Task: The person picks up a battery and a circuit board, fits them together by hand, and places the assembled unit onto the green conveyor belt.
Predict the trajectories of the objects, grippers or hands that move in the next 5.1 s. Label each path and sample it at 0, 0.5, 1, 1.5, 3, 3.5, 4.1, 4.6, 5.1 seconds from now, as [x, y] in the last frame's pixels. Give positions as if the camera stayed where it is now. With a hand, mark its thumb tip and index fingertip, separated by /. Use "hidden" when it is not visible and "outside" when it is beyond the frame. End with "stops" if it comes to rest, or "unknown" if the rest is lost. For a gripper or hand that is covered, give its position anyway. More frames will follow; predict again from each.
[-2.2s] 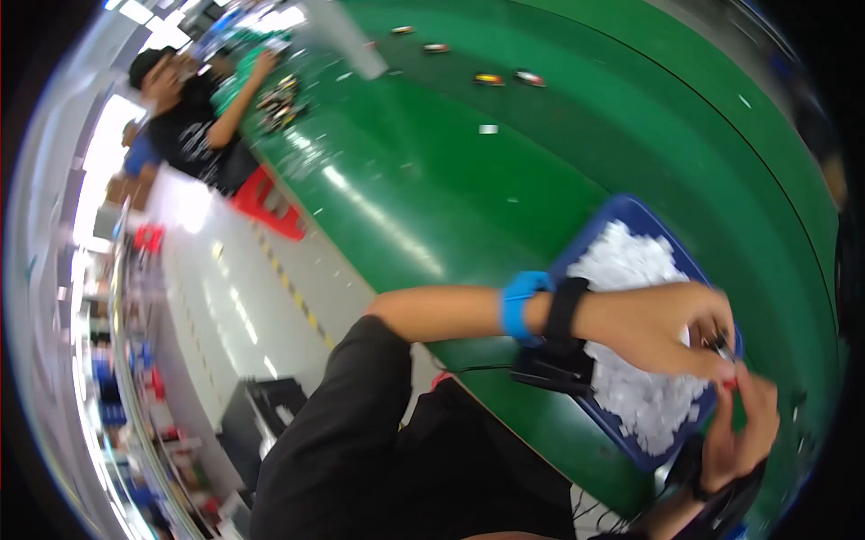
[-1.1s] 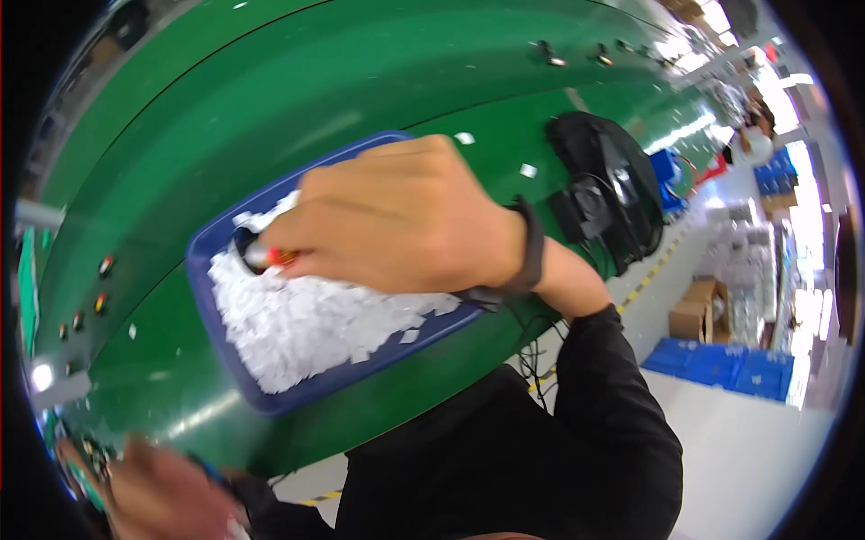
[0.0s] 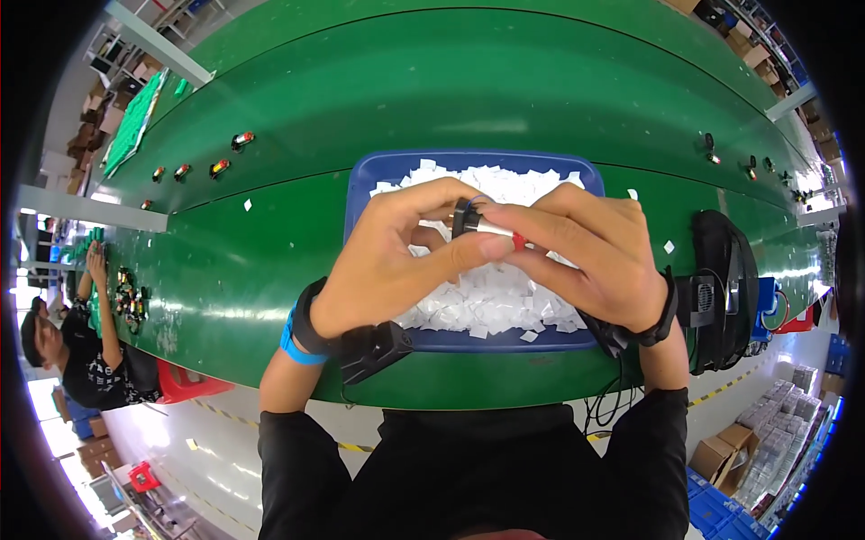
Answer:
red-tipped battery with wired circuit board: [487, 227] [492, 226] [497, 231] [493, 224] [499, 237] [508, 244] [519, 242] [509, 231] [496, 234]
left hand: [503, 240]/[500, 219] [495, 221]/[501, 236] [504, 222]/[508, 241] [503, 236]/[509, 222] [511, 255]/[511, 228] [519, 259]/[523, 239] [521, 251]/[505, 257] [517, 242]/[506, 251] [506, 247]/[515, 236]
right hand: [516, 252]/[497, 206] [506, 254]/[512, 212] [514, 257]/[517, 215] [513, 251]/[512, 207] [506, 255]/[494, 198] [493, 286]/[499, 215] [525, 256]/[515, 211] [529, 249]/[524, 208] [511, 258]/[503, 209]

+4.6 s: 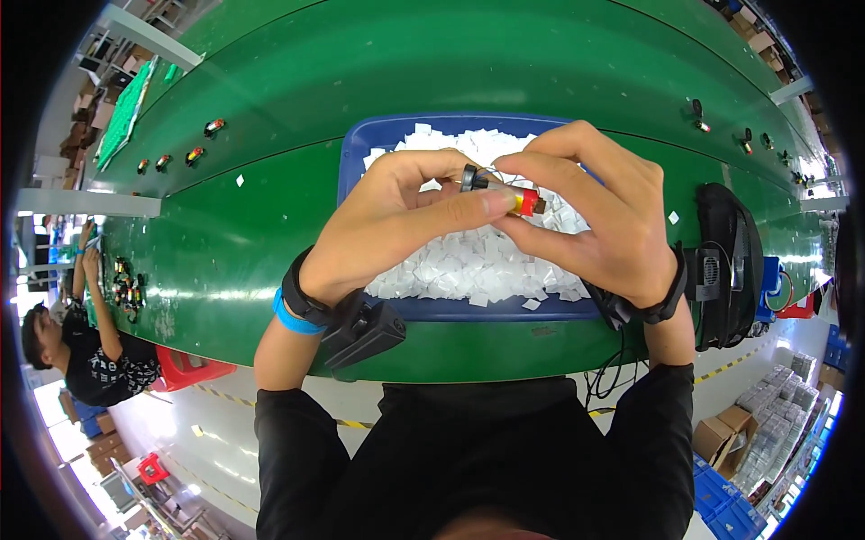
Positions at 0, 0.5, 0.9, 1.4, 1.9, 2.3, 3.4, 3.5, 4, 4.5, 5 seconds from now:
red-tipped battery with wired circuit board: [500, 193] [491, 195] [499, 52] [301, 97] [280, 108] stops
red-tipped battery with wired circuit board: [697, 115] [697, 115] [697, 115] [699, 107] [686, 100] [631, 62] [498, 117] [492, 123] [477, 113] [501, 148] [516, 159]
left hand: [506, 200]/[495, 212] [495, 206]/[505, 196] [342, 81]/[345, 76] [281, 101]/[282, 108] [267, 79]/[271, 74] [320, 64]/[333, 55] [471, 153]/[460, 136] [455, 123]/[450, 123] [480, 161]/[469, 141] [469, 191]/[477, 151] [484, 146]/[480, 157]
right hand: [521, 210]/[513, 164] [502, 220]/[490, 164] [516, 164]/[521, 113] [679, 104]/[694, 104] [679, 104]/[696, 110] [641, 63]/[638, 63] [546, 142]/[545, 129] [542, 151]/[541, 138] [522, 155]/[530, 143] [527, 141]/[517, 118] [523, 198]/[516, 156]

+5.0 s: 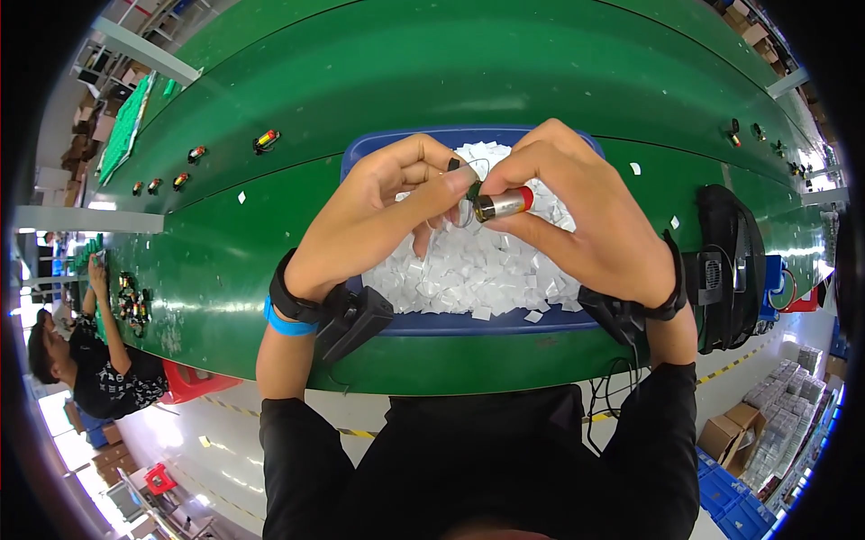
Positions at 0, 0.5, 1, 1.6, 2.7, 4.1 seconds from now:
red-tipped battery with wired circuit board: [492, 198] [462, 215] [462, 196] [486, 195] [458, 209] [463, 245]
left hand: [465, 177]/[464, 186] [454, 183]/[472, 202] [458, 206]/[475, 181] [489, 233]/[492, 184] [472, 249]/[456, 187] [456, 253]/[476, 238]
right hand: [508, 227]/[499, 186] [500, 235]/[493, 221] [508, 205]/[497, 194] [527, 218]/[522, 192] [488, 247]/[490, 209] [485, 254]/[484, 217]

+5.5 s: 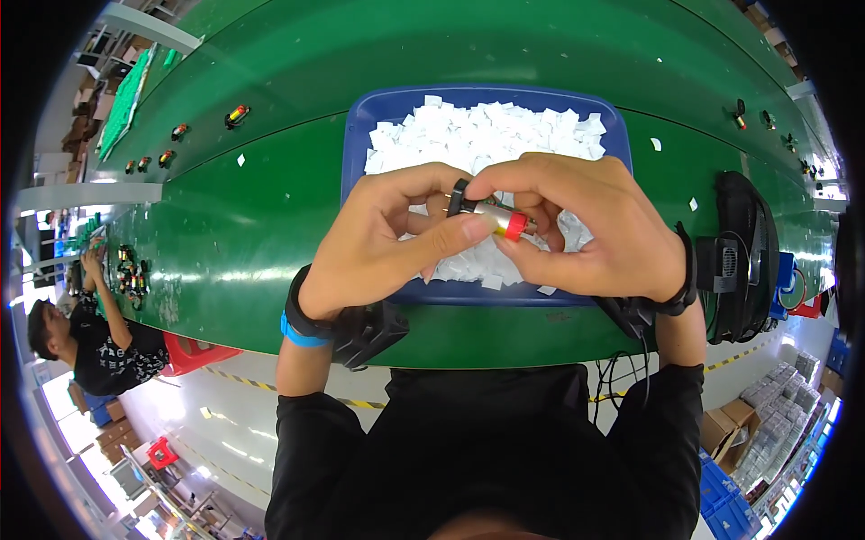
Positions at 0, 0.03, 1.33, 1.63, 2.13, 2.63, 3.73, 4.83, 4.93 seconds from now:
red-tipped battery with wired circuit board: [489, 215] [489, 214] [497, 191] [502, 207] [503, 165] [503, 162] [358, 65] [336, 65] [336, 65]
red-tipped battery with wired circuit board: [739, 113] [739, 113] [739, 113] [739, 113] [739, 113] [739, 113] [708, 110] [569, 118] [572, 116]
left hand: [483, 216]/[481, 205] [485, 218]/[482, 207] [451, 169]/[463, 209] [469, 192]/[470, 221] [474, 188]/[481, 136] [483, 163]/[496, 156] [361, 54]/[350, 72] [559, 148]/[547, 109] [560, 151]/[550, 106]
right hand: [502, 242]/[476, 187] [501, 245]/[476, 188] [518, 213]/[507, 166] [516, 229]/[504, 178] [525, 201]/[518, 128] [528, 175]/[520, 143] [700, 112]/[716, 116] [573, 83]/[557, 81] [576, 87]/[558, 84]

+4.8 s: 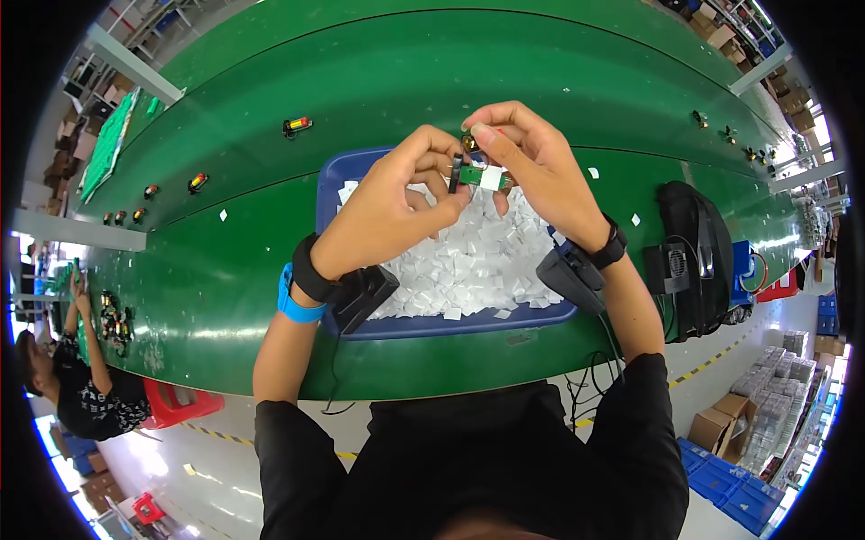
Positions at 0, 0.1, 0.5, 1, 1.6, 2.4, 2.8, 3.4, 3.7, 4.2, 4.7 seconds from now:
red-tipped battery with wired circuit board: [476, 165] [477, 163] [466, 155] [479, 158] [461, 149] [487, 174] [462, 185] [472, 186] [462, 167] [461, 174] [465, 185]
left hand: [473, 195]/[463, 158] [473, 198]/[464, 154] [452, 175]/[452, 157] [473, 181]/[466, 163] [461, 174]/[445, 159] [460, 175]/[467, 157] [452, 185]/[462, 156] [472, 218]/[474, 176] [460, 187]/[457, 142] [463, 199]/[457, 140] [469, 209]/[467, 152]
right hand: [480, 129]/[471, 128] [484, 132]/[472, 130] [488, 160]/[489, 138] [504, 169]/[505, 160] [507, 152]/[499, 136] [497, 197]/[490, 171] [484, 212]/[479, 185] [489, 193]/[487, 178] [517, 191]/[525, 159] [488, 195]/[484, 169] [488, 199]/[481, 185]

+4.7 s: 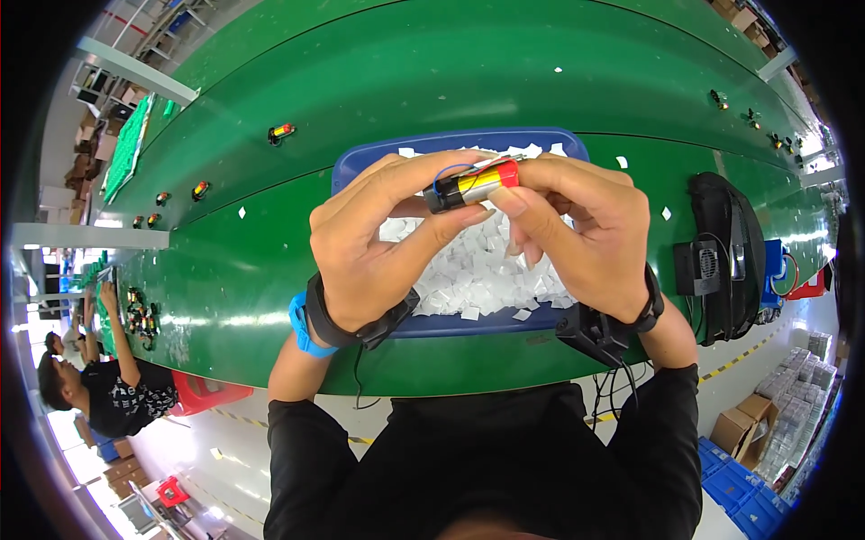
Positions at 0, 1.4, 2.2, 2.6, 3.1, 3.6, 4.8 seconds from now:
red-tipped battery with wired circuit board: [472, 185] [340, 104] [320, 114] stops
red-tipped battery with wired circuit board: [719, 100] [719, 100] [717, 103] [568, 37] [453, 131] [469, 140] [465, 154]
left hand: [478, 210]/[471, 149] [344, 99]/[331, 108] [320, 115]/[330, 122] [409, 135]/[410, 119] [445, 167]/[436, 158] [456, 164]/[465, 155] [459, 183]/[447, 156]
right hand: [496, 201]/[489, 184] [575, 58]/[584, 50] [710, 90]/[722, 94] [589, 46]/[587, 44] [496, 162]/[496, 150] [513, 178]/[507, 165] [500, 180]/[508, 170]

